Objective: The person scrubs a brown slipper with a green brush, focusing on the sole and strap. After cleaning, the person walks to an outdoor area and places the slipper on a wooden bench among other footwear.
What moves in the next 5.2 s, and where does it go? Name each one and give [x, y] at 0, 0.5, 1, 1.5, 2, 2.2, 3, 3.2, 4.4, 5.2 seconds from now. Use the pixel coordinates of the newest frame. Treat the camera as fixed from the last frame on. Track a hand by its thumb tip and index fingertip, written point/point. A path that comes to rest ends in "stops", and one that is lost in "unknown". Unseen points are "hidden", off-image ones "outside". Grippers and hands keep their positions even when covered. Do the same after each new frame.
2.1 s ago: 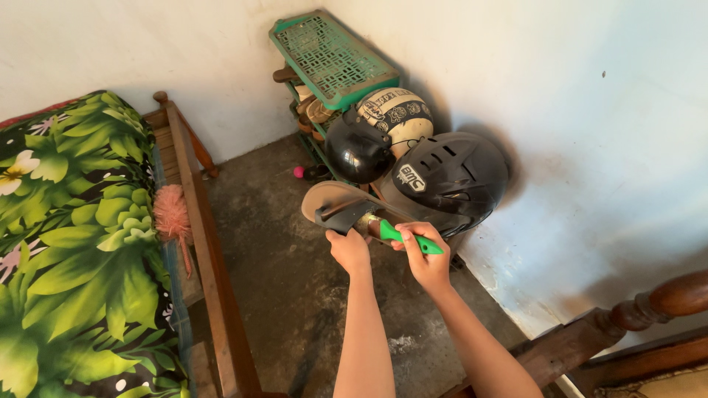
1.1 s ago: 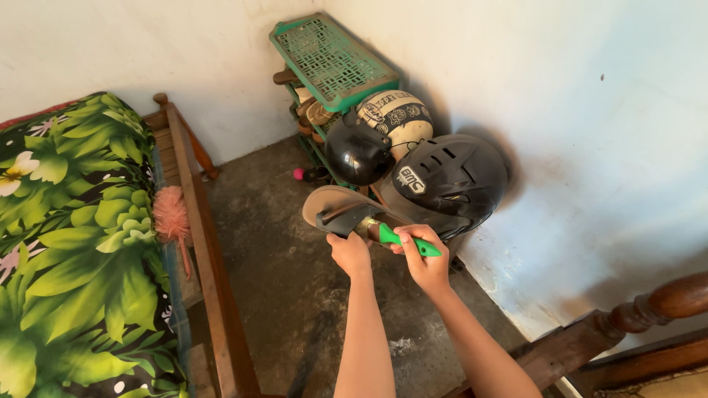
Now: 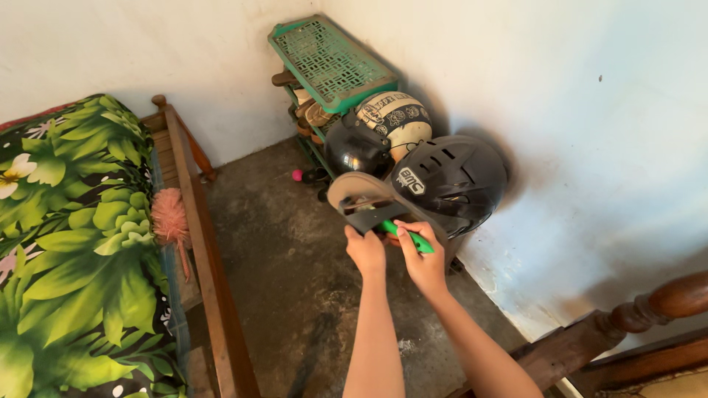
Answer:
brown slipper with black strap: [378, 207] [314, 203] [356, 206] [377, 211] [361, 205] [337, 207] [369, 232] [369, 232] [369, 237] [372, 240]
green-handled brush: [396, 230] [429, 226] [390, 228] [397, 232] [402, 236] [417, 239] [407, 220] [396, 230] [401, 241] [442, 244]
left hand: [367, 230]/[362, 223] [308, 224]/[300, 220] [344, 225]/[340, 216] [356, 228]/[358, 220] [345, 225]/[339, 218] [328, 226]/[318, 218] [351, 231]/[350, 217] [347, 232]/[346, 218] [347, 238]/[345, 222] [359, 238]/[350, 223]
right hand: [401, 232]/[401, 229] [441, 218]/[442, 222] [403, 232]/[404, 229] [406, 232]/[406, 233] [411, 232]/[413, 237] [423, 230]/[428, 233] [422, 230]/[432, 224] [407, 232]/[416, 229] [409, 234]/[417, 240] [475, 237]/[477, 241]

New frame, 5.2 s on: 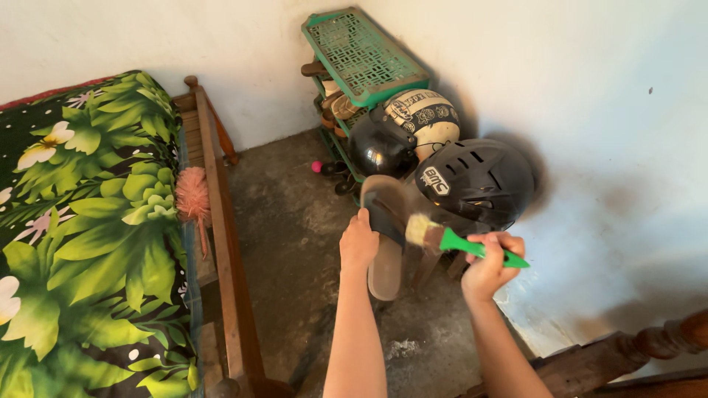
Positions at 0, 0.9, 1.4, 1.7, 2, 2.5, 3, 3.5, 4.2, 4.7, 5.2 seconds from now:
brown slipper with black strap: [386, 234] [384, 235] [393, 231] [404, 228] [410, 229] [422, 214] [362, 203] [342, 201] [342, 201] [350, 203] [349, 204]
green-handled brush: [458, 242] [438, 226] [441, 236] [423, 250] [425, 248] [418, 255] [445, 239] [449, 233] [442, 234] [441, 222] [451, 228]
left hand: [374, 232]/[365, 216] [364, 232]/[364, 217] [366, 227]/[370, 203] [377, 230]/[383, 215] [382, 224]/[367, 227] [386, 198]/[400, 210] [355, 198]/[359, 194] [339, 199]/[341, 191] [346, 198]/[348, 194] [353, 200]/[357, 203] [345, 197]/[348, 197]
right hand: [493, 237]/[494, 241] [453, 224]/[454, 228] [422, 226]/[423, 223] [391, 246]/[400, 233] [395, 237]/[409, 230] [392, 247]/[409, 235] [440, 230]/[436, 225] [503, 224]/[473, 225] [454, 222]/[454, 226] [484, 224]/[469, 222] [480, 227]/[472, 231]

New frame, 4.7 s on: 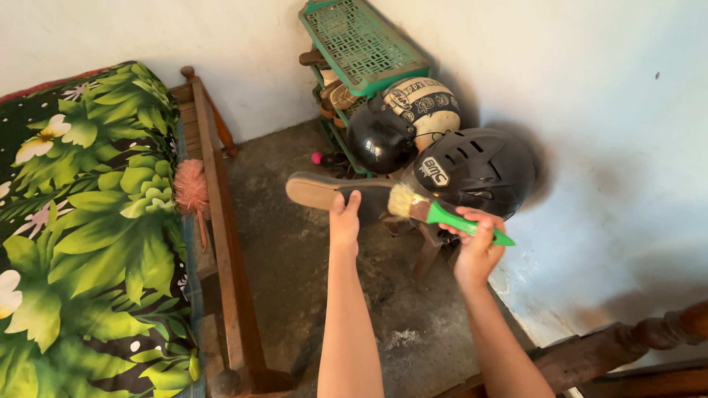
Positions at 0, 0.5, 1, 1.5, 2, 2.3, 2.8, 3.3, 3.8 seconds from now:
brown slipper with black strap: [352, 196] [351, 196] [356, 199] [351, 194] [345, 198] [375, 203] [365, 196] [335, 185] [338, 193]
green-handled brush: [444, 217] [454, 223] [430, 224] [424, 229] [468, 216] [449, 212] [436, 221] [443, 224] [453, 217]
left hand: [355, 193]/[359, 196] [347, 190]/[350, 189] [349, 195]/[348, 191] [357, 192]/[359, 197] [360, 203]/[357, 202] [389, 224]/[381, 215] [380, 218]/[371, 211] [341, 187]/[340, 180] [342, 190]/[342, 188]
right hand: [487, 220]/[472, 218] [483, 222]/[475, 226] [453, 225]/[449, 226] [444, 225]/[441, 226] [489, 216]/[489, 221] [486, 205]/[476, 212] [469, 209]/[462, 217] [455, 212]/[458, 221] [492, 222]/[483, 223]

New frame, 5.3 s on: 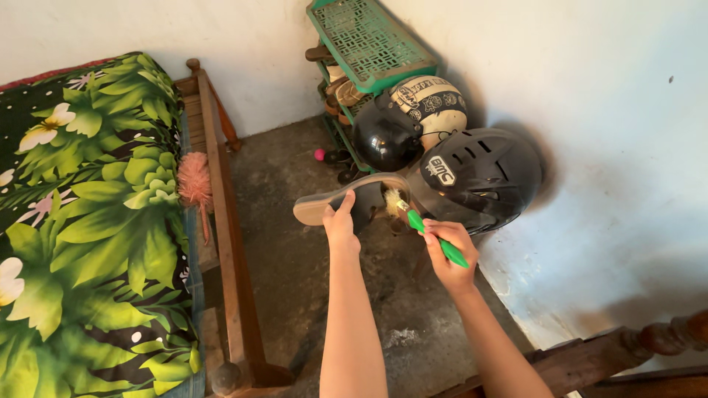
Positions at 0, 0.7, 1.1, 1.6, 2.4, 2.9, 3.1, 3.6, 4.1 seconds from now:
brown slipper with black strap: [353, 199] [342, 196] [350, 194] [352, 196] [349, 193] [333, 202] [321, 196] [349, 198] [364, 197]
green-handled brush: [419, 223] [453, 216] [421, 212] [432, 218] [426, 215] [425, 214] [452, 209] [432, 221] [412, 215]
right hand: [429, 233]/[431, 229] [469, 229]/[466, 223] [436, 229]/[434, 221] [461, 217]/[448, 217] [448, 217]/[440, 214] [432, 223]/[433, 217] [463, 214]/[462, 210] [455, 223]/[447, 223] [422, 228]/[421, 219]

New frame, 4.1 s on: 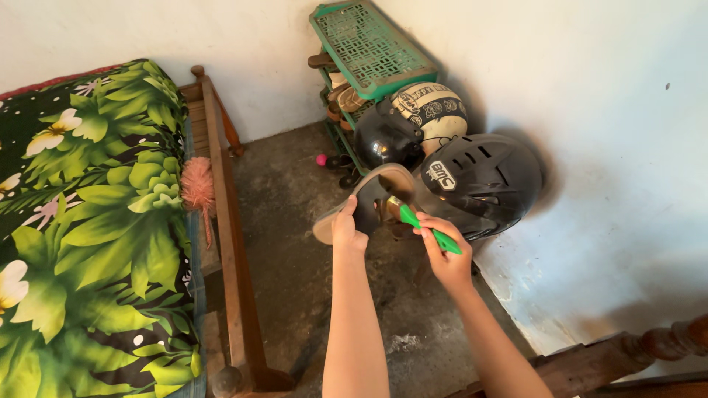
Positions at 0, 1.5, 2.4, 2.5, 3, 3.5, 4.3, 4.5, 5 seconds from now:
brown slipper with black strap: [366, 201] [349, 204] [396, 234] [399, 234] [374, 232] [363, 236] [286, 274] [252, 283] [173, 291]
green-handled brush: [414, 219] [466, 212] [435, 219] [459, 208] [448, 223] [431, 232] [338, 277] [305, 275] [188, 266]
left hand: [352, 196]/[359, 195] [343, 191]/[341, 196] [396, 264]/[407, 253] [393, 268]/[402, 257] [385, 259]/[379, 231] [377, 260]/[362, 227] [303, 306]/[293, 283] [269, 315]/[257, 294] [189, 326]/[179, 301]
right hand: [424, 231]/[423, 223] [486, 219]/[484, 217] [451, 216]/[455, 212] [468, 217]/[475, 211] [463, 230]/[470, 224] [438, 232]/[444, 227] [341, 284]/[341, 273] [306, 282]/[307, 269] [192, 273]/[195, 262]

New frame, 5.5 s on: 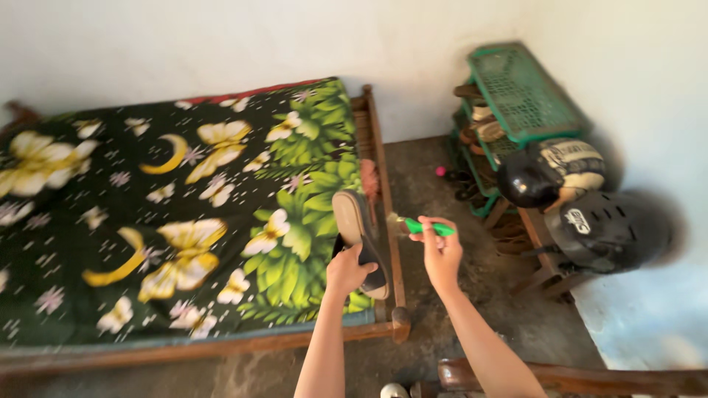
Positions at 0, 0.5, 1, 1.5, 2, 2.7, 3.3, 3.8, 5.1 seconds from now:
brown slipper with black strap: [360, 243] [306, 274] [206, 364] outside outside outside outside outside outside
green-handled brush: [418, 227] [386, 244] [260, 327] [233, 387] outside outside outside outside [229, 378]
left hand: [376, 266]/[365, 253] [332, 296]/[313, 285] [257, 372]/[230, 378] outside outside outside outside outside outside
right hand: [427, 225]/[427, 221] [415, 227]/[412, 225] [282, 303]/[279, 296] [233, 382]/[235, 372] [234, 394]/[228, 383] [239, 394]/[237, 389] [256, 379]/[254, 375] outside [238, 381]/[240, 375]

